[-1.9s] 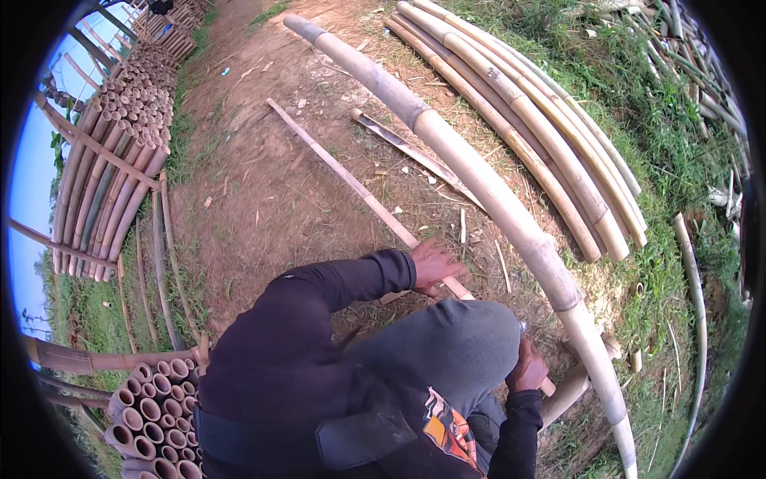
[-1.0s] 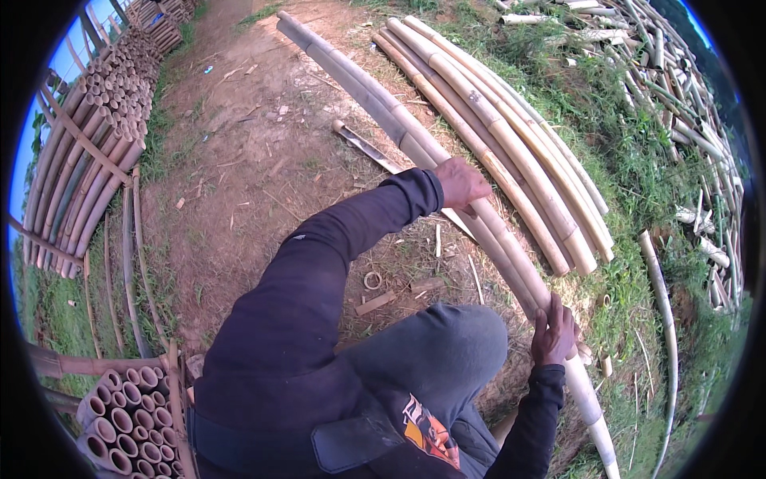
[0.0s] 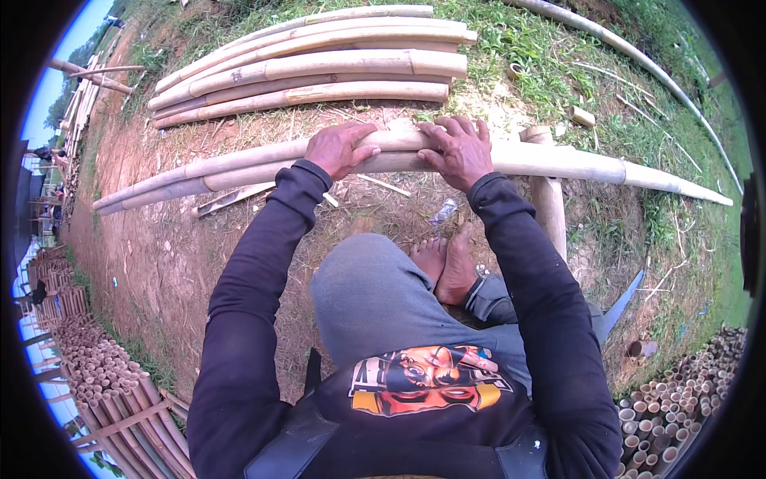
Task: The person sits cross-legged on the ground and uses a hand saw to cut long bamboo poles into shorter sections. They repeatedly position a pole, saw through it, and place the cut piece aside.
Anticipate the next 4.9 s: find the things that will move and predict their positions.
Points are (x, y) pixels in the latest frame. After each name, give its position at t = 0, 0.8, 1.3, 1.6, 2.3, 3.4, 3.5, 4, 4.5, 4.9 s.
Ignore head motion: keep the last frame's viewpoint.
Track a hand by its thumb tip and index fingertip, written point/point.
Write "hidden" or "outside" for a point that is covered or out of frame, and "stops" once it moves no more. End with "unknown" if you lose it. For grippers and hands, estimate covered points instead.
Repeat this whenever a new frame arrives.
long bamboo pole: (401, 160) (463, 159) (463, 159) (463, 159) (463, 159) (463, 159) (463, 159) (481, 158) (504, 160) (505, 161)
split bamboo measuring strip: (293, 150) (330, 153) (333, 158) (331, 161) (331, 158) (275, 224) (266, 214) (223, 286) stops
hand saw with orange handle: (620, 308) (607, 316) (621, 252) (559, 247) (541, 235) (535, 222) (535, 213) (537, 199) (568, 207) (562, 217)
left hand: (379, 149)/(374, 129) (365, 147)/(362, 124) (366, 143)/(361, 120) (367, 141)/(364, 118) (368, 143)/(365, 119) (331, 220)/(338, 197) (321, 220)/(323, 197) (278, 139)/(300, 133) (319, 142)/(336, 144) (383, 173)/(374, 132)
right hand: (423, 154)/(424, 125) (570, 342)/(577, 345) (590, 304)/(599, 293) (516, 270)/(537, 250) (504, 258)/(523, 235) (504, 237)/(518, 215) (506, 235)/(521, 212) (514, 233)/(534, 213) (561, 244)/(572, 226) (554, 258)/(565, 238)

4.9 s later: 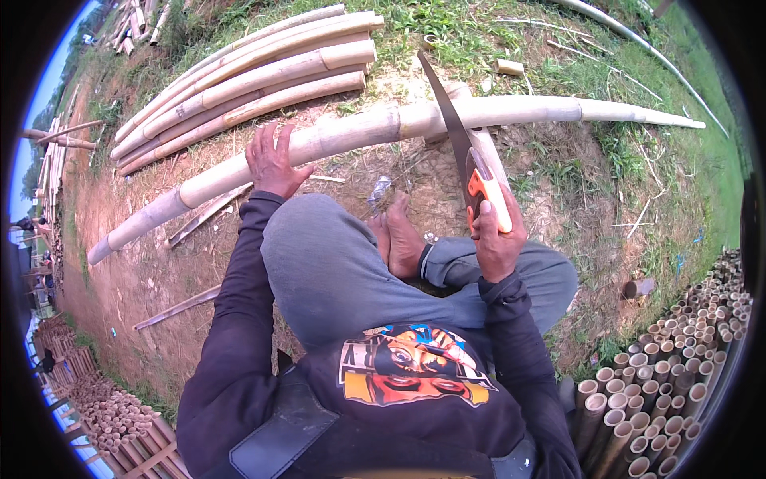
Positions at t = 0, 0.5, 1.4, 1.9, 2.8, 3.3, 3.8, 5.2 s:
hand saw with orange handle: (467, 153) (465, 157) (466, 155) (480, 198) (457, 128) (454, 121) (465, 142) (481, 196)
right hand: (485, 204)/(496, 182) (486, 207)/(497, 186) (490, 199)/(495, 182) (504, 246)/(513, 222) (480, 168)/(485, 153) (478, 152)/(483, 136) (486, 189)/(489, 180) (498, 245)/(505, 231)

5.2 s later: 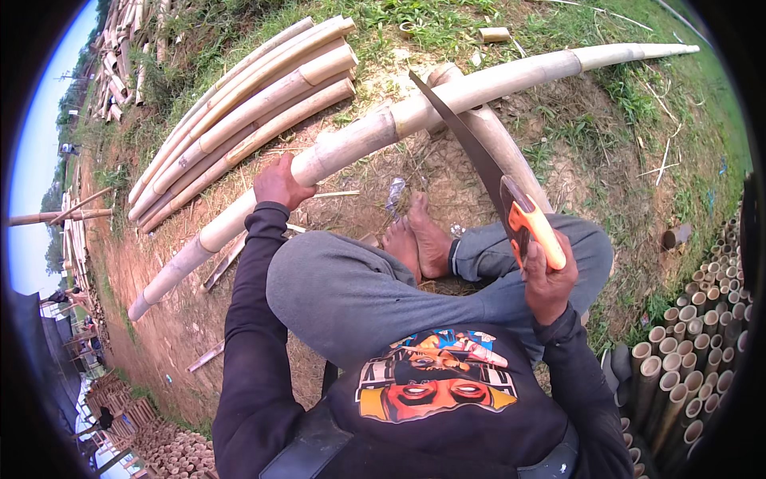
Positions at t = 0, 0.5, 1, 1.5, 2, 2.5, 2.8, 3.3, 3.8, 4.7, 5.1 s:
hand saw with orange handle: (494, 182) (509, 214) (500, 197) (467, 140) (442, 103) (435, 93) (502, 198) (501, 205) (484, 175) (433, 96) (492, 186)
right hand: (523, 230)/(527, 213) (532, 268)/(537, 250) (526, 249)/(531, 231) (496, 186)/(502, 170) (470, 134)/(477, 123) (453, 109)/(460, 106) (529, 246)/(534, 228) (531, 257)/(536, 236) (513, 222)/(517, 207) (455, 118)/(460, 112) (514, 227)/(521, 211)

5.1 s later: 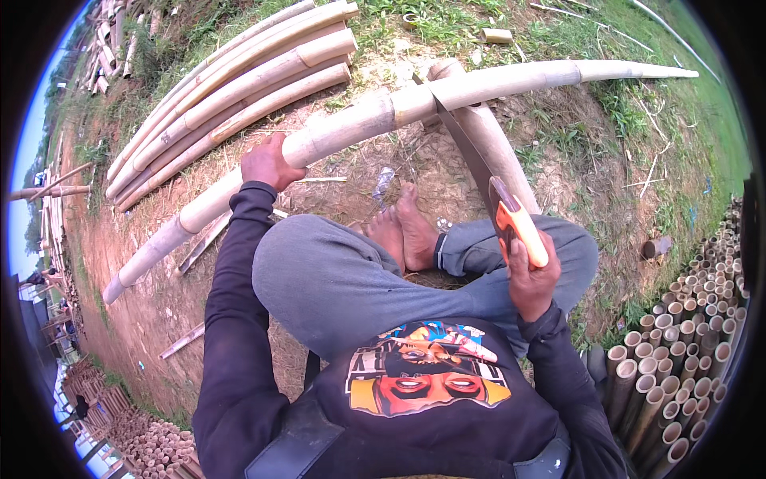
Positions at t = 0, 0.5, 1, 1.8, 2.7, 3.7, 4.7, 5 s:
long bamboo pole: (405, 107) (404, 106) (404, 106) (404, 107) (409, 104) (409, 105) (495, 79) (518, 60)
hand saw with orange handle: (488, 182) (497, 203) (501, 194) (435, 93) (492, 198) (459, 140) (435, 116) (577, 259)
left hand: (301, 171)/(282, 138) (301, 171)/(284, 139) (301, 171)/(284, 140) (301, 172)/(284, 140) (304, 175)/(286, 147) (310, 182)/(294, 154) stops
right hand: (508, 225)/(515, 210) (516, 247)/(523, 232) (525, 243)/(530, 227) (457, 123)/(466, 121) (507, 252)/(517, 238) (476, 190)/(487, 183) (449, 159)/(460, 157) (560, 289)/(583, 270)

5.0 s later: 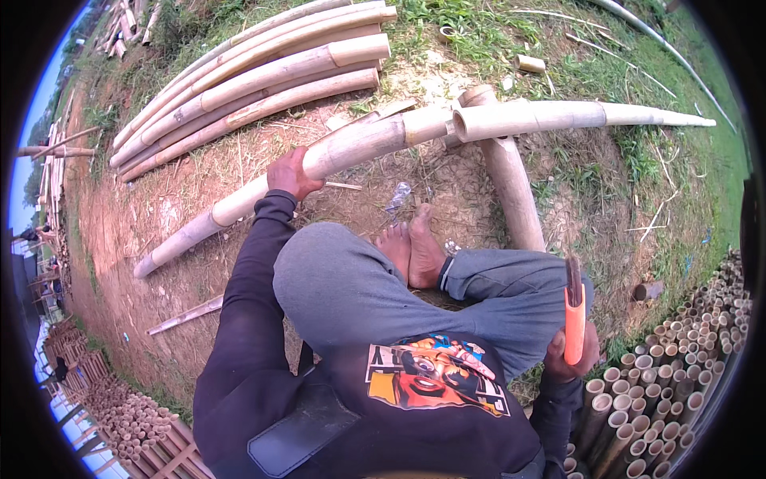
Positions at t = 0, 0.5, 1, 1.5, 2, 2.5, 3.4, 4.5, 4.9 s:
long bamboo pole: (563, 115) (563, 115) (563, 115) (563, 115) (563, 115) (571, 98) (433, 127) (303, 163) (284, 168)
split bamboo measuring strip: (203, 310) (203, 310) (203, 310) (203, 310) (203, 310) (203, 310) (203, 310) (240, 320) (188, 264)
hand saw with orange handle: (574, 305) (614, 255) stops
short bamboo section: (305, 171) (302, 221) (284, 227) (271, 105) (227, 42) stops
left hand: (321, 181)/(307, 153) (333, 227)/(321, 198) (225, 245)/(235, 241) (185, 129)/(198, 132) (267, 115)/(257, 116) (474, 142)/(460, 100) (171, 216)/(148, 197) (327, 255)/(325, 231) (357, 183)/(339, 158)
right hand: (553, 329)/(578, 314) (565, 220)/(570, 214) (480, 185)/(475, 185) (429, 57)/(428, 68) (420, 63)/(424, 52) (513, 242)/(518, 232) (489, 233)/(495, 227) (417, 223)/(417, 207) (473, 145)/(465, 110)

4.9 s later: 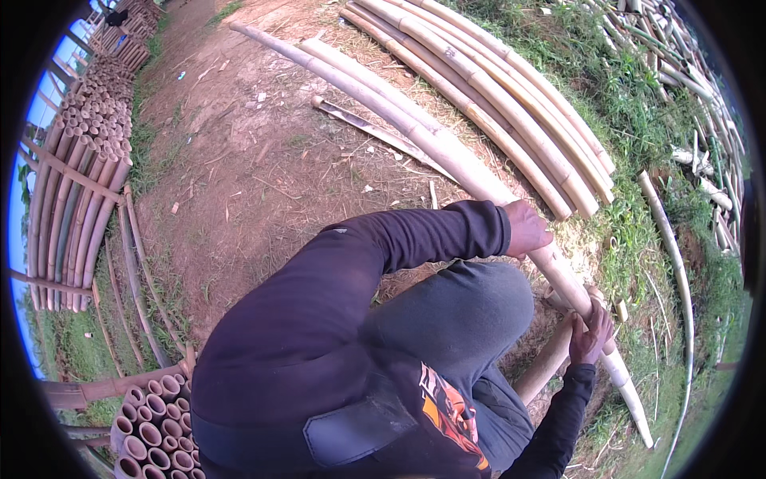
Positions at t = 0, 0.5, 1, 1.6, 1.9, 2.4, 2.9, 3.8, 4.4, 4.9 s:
long bamboo pole: (491, 192) (551, 271) (536, 249) (502, 206) (502, 206) (528, 245) (562, 292) (574, 318) (573, 313) (572, 310)
split bamboo measuring strip: (449, 162) (486, 306) (477, 310) (401, 191) (427, 143) (466, 169) (526, 237) (527, 243) (525, 238) (523, 235)
hand saw with orange handle: (550, 452) (550, 452) (550, 452) (550, 452) (550, 452) (550, 452) (550, 452) (541, 457) (585, 460) (624, 399)
left hand: (523, 262)/(532, 238) (510, 247)/(538, 233) (427, 161)/(460, 143) (421, 225)/(435, 210) (459, 200)/(469, 182) (494, 225)/(502, 201) (520, 243)/(532, 225) (519, 243)/(531, 228) (525, 248)/(540, 234) (524, 244)/(538, 230)
right hand: (574, 318)/(594, 299) (508, 350)/(531, 335) (498, 347)/(518, 333) (531, 340)/(552, 322) (555, 329)/(575, 312) (578, 322)/(595, 307) (565, 303)/(579, 290) (497, 437)/(502, 441) (543, 468)/(544, 471) (567, 402)/(583, 401)

